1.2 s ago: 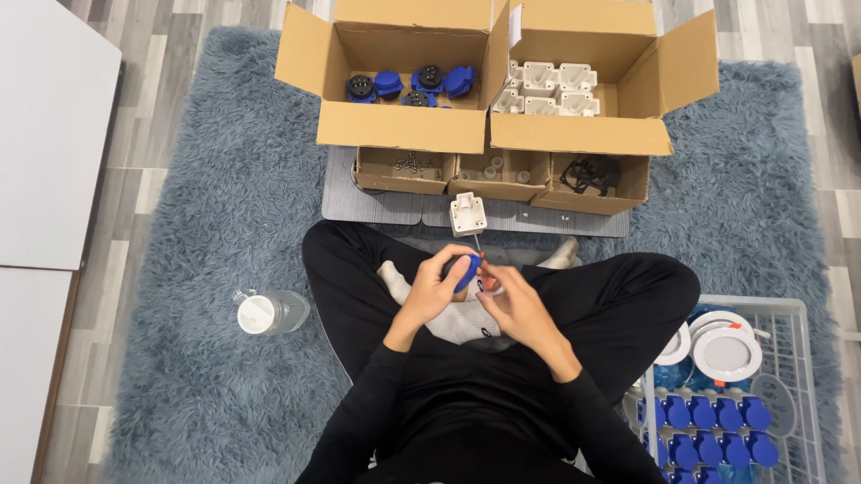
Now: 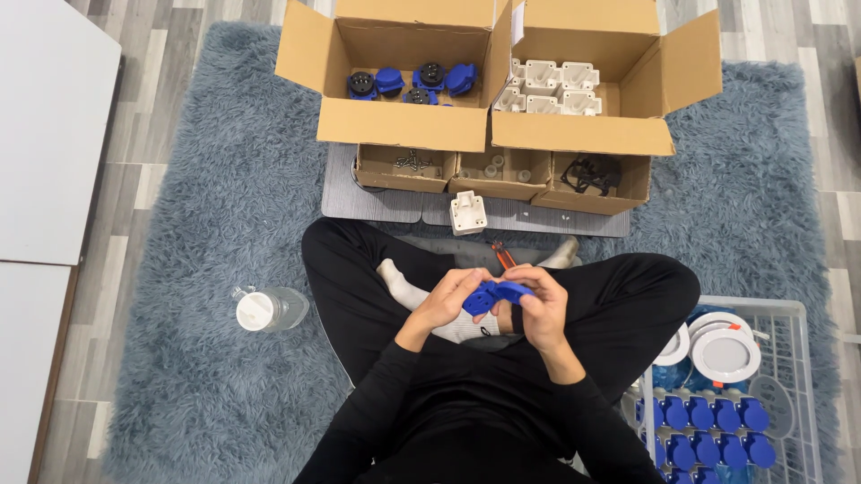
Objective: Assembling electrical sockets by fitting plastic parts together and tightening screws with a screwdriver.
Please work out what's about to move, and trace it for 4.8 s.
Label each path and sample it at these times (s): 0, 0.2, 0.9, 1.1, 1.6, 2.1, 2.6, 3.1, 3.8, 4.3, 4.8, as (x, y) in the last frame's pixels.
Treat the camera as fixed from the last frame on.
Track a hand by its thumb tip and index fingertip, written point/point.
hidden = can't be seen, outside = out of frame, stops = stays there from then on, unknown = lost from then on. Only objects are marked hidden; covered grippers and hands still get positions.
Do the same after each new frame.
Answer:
blue socket with hinged lid: (492, 294) (497, 294) (483, 290) (490, 292) (487, 286) (490, 274) (491, 276) (494, 270) (491, 271) stops
left hand: (479, 269)/(496, 300) (483, 274)/(498, 302) (474, 258)/(497, 279) (477, 269)/(496, 293) (480, 258)/(498, 274) (498, 283)/(492, 256) (504, 297)/(496, 254) (494, 281)/(492, 257) (494, 292)/(493, 250) (493, 289)/(492, 249) (494, 288)/(495, 258)
right hand: (527, 292)/(511, 277) (535, 279)/(520, 283) (477, 315)/(506, 270) (526, 287)/(516, 269) (466, 310)/(505, 269) (477, 295)/(511, 262) (507, 276)/(506, 255) (515, 274)/(508, 252) (504, 278)/(505, 251) (502, 281)/(503, 259) (515, 272)/(505, 253)

